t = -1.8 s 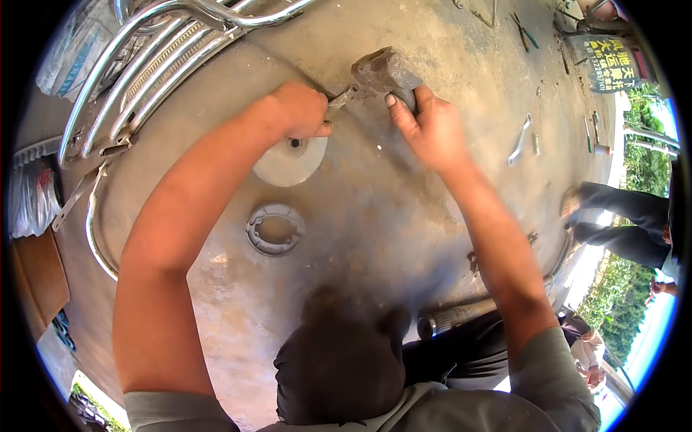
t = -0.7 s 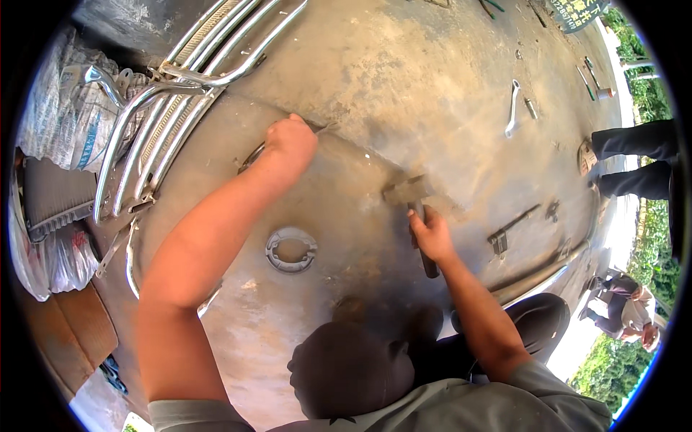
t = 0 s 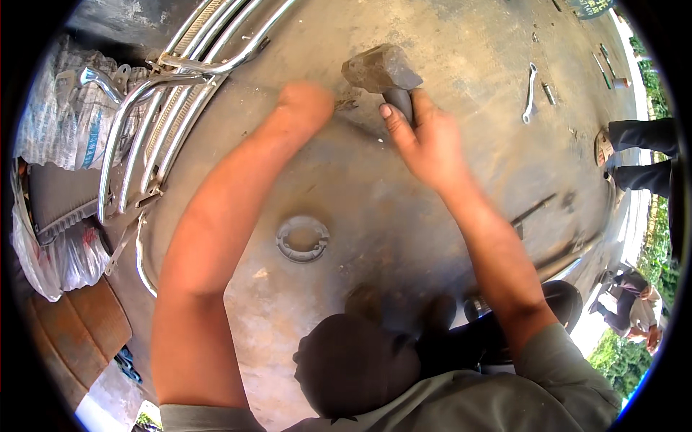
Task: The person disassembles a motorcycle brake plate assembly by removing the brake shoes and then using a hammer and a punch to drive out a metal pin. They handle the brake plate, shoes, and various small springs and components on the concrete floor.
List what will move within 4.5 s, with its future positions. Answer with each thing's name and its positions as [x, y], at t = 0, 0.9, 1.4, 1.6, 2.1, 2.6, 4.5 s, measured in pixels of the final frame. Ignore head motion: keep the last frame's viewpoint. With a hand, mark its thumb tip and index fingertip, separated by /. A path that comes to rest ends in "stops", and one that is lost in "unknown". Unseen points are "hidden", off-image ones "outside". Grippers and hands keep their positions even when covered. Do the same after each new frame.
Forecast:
short-handled sledge hammer: [391, 84] [381, 115] [394, 125] [400, 132] [403, 136] [394, 101] [369, 100]
round metal brake plate with lever arm: [260, 131] [247, 122] [246, 92] [249, 108] [286, 101] hidden [258, 125]
left hand: [327, 120]/[313, 110] [308, 125]/[303, 106] [296, 99]/[281, 80] [291, 94]/[269, 80] [311, 113]/[303, 100] [310, 110]/[305, 109] [301, 110]/[303, 103]
right hand: [386, 118]/[406, 117] [381, 133]/[398, 136] [393, 142]/[408, 145] [397, 147]/[411, 150] [401, 150]/[415, 152] [393, 117]/[410, 123] [373, 121]/[388, 120]

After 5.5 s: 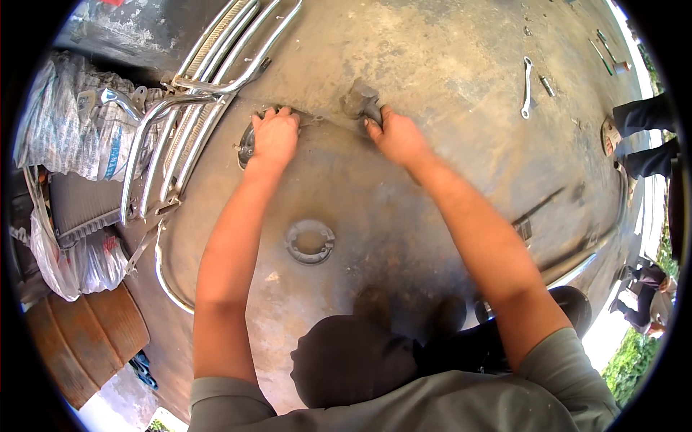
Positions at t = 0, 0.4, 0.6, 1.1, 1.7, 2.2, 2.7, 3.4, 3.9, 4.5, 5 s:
short-handled sledge hammer: [365, 106] [365, 107] [367, 107] [367, 106] [402, 107] [411, 111] [411, 111] [402, 107] [387, 99] [391, 53] [409, 71]
round metal brake plate with lever arm: [256, 140] [275, 110] [275, 140] [305, 164] hidden hidden [254, 135] [262, 139] [269, 139] [261, 134] [256, 134]
left hand: [291, 128]/[293, 125] [305, 120]/[302, 119] [299, 122]/[298, 123] [320, 125]/[310, 121] [311, 125]/[308, 122] [309, 125]/[301, 122] [295, 122]/[296, 116] [306, 120]/[305, 120] stops
right hand: [370, 126]/[386, 122] [370, 126]/[386, 123] [370, 126]/[385, 123] [371, 121]/[384, 120] [404, 115]/[414, 110] [338, 112]/[333, 111] [340, 110]/[334, 110] [403, 108]/[415, 92] [383, 125]/[392, 117] [379, 92]/[398, 79] [383, 102]/[399, 80]

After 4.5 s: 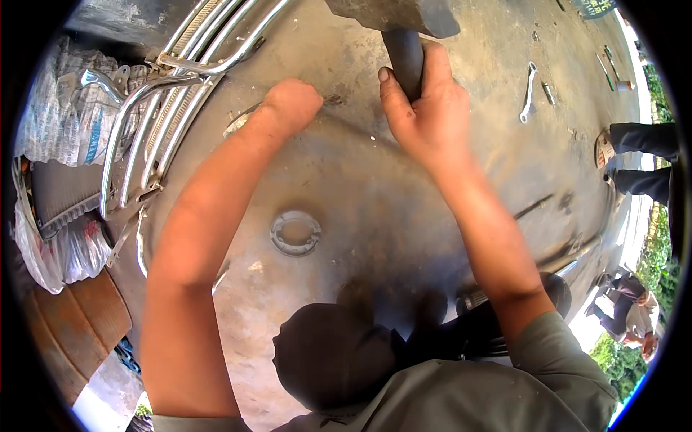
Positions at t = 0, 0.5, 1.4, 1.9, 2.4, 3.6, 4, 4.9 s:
short-handled sledge hammer: [402, 45] [419, 67] [399, 96] [418, 128] [427, 128] hidden [440, 142] [440, 142]
round metal brake plate with lever arm: [249, 118] [244, 117] [245, 119] [266, 131] [281, 137] [560, 189] [517, 309] [517, 271]
left hand: [298, 110]/[298, 111] [299, 107]/[298, 108] [298, 106]/[299, 105] [305, 116]/[303, 111] [313, 111]/[303, 106] [519, 209]/[551, 189] [501, 281]/[495, 247] [547, 266]/[504, 248]
right hand: [386, 87]/[408, 75] [389, 98]/[408, 77] [398, 130]/[407, 117] [414, 147]/[424, 146] [438, 158]/[449, 147] [563, 250]/[578, 225] [561, 293]/[566, 270] [595, 215]/[600, 190]

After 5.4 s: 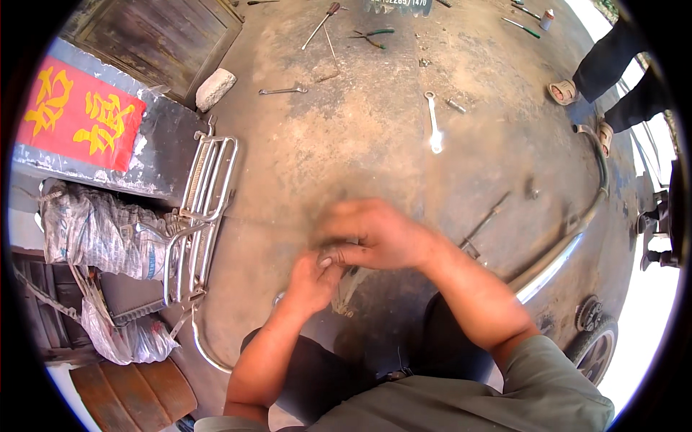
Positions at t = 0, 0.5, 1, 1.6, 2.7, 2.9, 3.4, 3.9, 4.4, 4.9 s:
round metal brake plate with lever arm: [344, 279] [323, 266] [332, 220] [299, 201] [311, 152] [311, 152] [311, 152] [311, 152] [313, 162] [311, 163]
long red-handled screwdriver: [320, 26] [320, 26] [320, 26] [320, 26] [316, 26] [322, 24] [284, 47] [348, 157] [418, 197] [408, 203]
left hand: [345, 254]/[350, 252] [330, 240]/[330, 235] [332, 205]/[326, 194] [321, 181]/[314, 175] [308, 55]/[303, 55] [309, 49]/[303, 49] [268, 69]/[270, 78] [308, 147]/[305, 159] [345, 152]/[340, 152] [342, 159]/[338, 158]
right hand: [329, 257]/[316, 240] [324, 236]/[326, 223] [364, 177]/[363, 175] [390, 192]/[389, 197] [364, 124]/[370, 107] [364, 122]/[368, 105] [364, 118]/[369, 101] [413, 188]/[417, 173] [450, 218]/[463, 229] [441, 224]/[453, 234]

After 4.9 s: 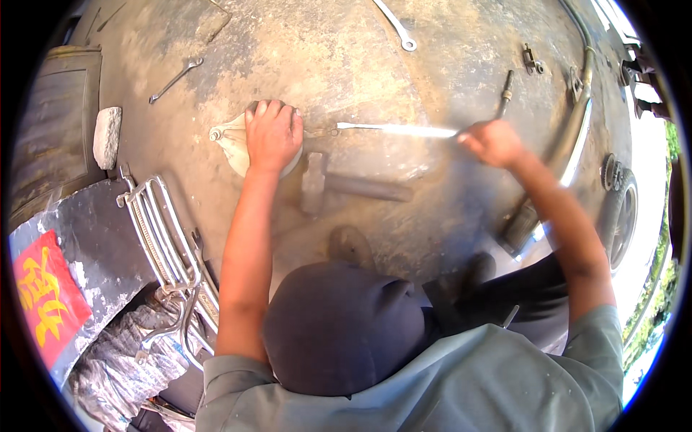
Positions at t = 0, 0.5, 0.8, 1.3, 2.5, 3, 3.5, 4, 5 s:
round metal brake plate with lever arm: [259, 143] [261, 143] [263, 141] [269, 149] [268, 150] [264, 144] [269, 146] [272, 151] [267, 157]
long red-handled screwdriver: [416, 131] [408, 131] [414, 134] [413, 109] [410, 104] [414, 96] [417, 94] [413, 83] [406, 87]
left hand: [296, 114]/[290, 116] [298, 115]/[292, 116] [306, 116]/[295, 118] [299, 106]/[291, 115] [304, 113]/[294, 117] [316, 143]/[301, 120] [310, 138]/[300, 124] [311, 136]/[302, 125] [274, 120]/[270, 118]
right hand: [462, 138]/[476, 142] [455, 136]/[470, 139] [460, 137]/[478, 140] [461, 116]/[491, 125] [457, 101]/[472, 101] [457, 90]/[479, 84] [458, 85]/[487, 86] [456, 70]/[498, 68] [443, 132]/[453, 127]

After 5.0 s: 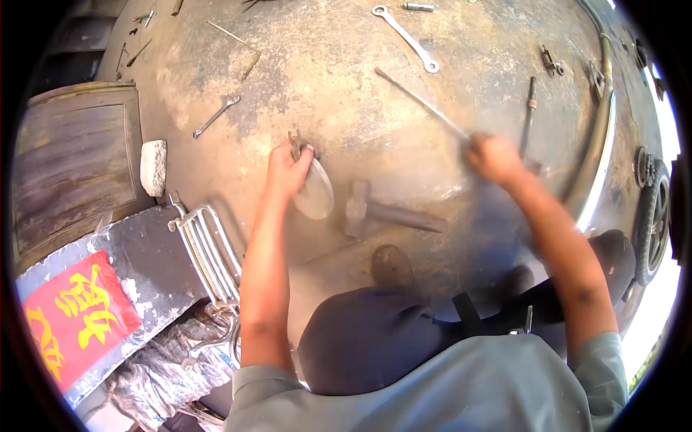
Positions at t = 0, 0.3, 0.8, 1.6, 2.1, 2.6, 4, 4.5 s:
round metal brake plate with lever arm: [311, 186] [310, 190] [310, 142] hidden outside hidden hidden outside
long red-handled screwdriver: [435, 110] [433, 116] [495, 151] stops
left hand: [314, 152]/[311, 150] [305, 154]/[305, 159] [366, 131]/[358, 116] unknown
right hand: [475, 150]/[484, 144] [468, 160]/[475, 152] [442, 184]/[455, 165] [654, 202]/[604, 189] unknown

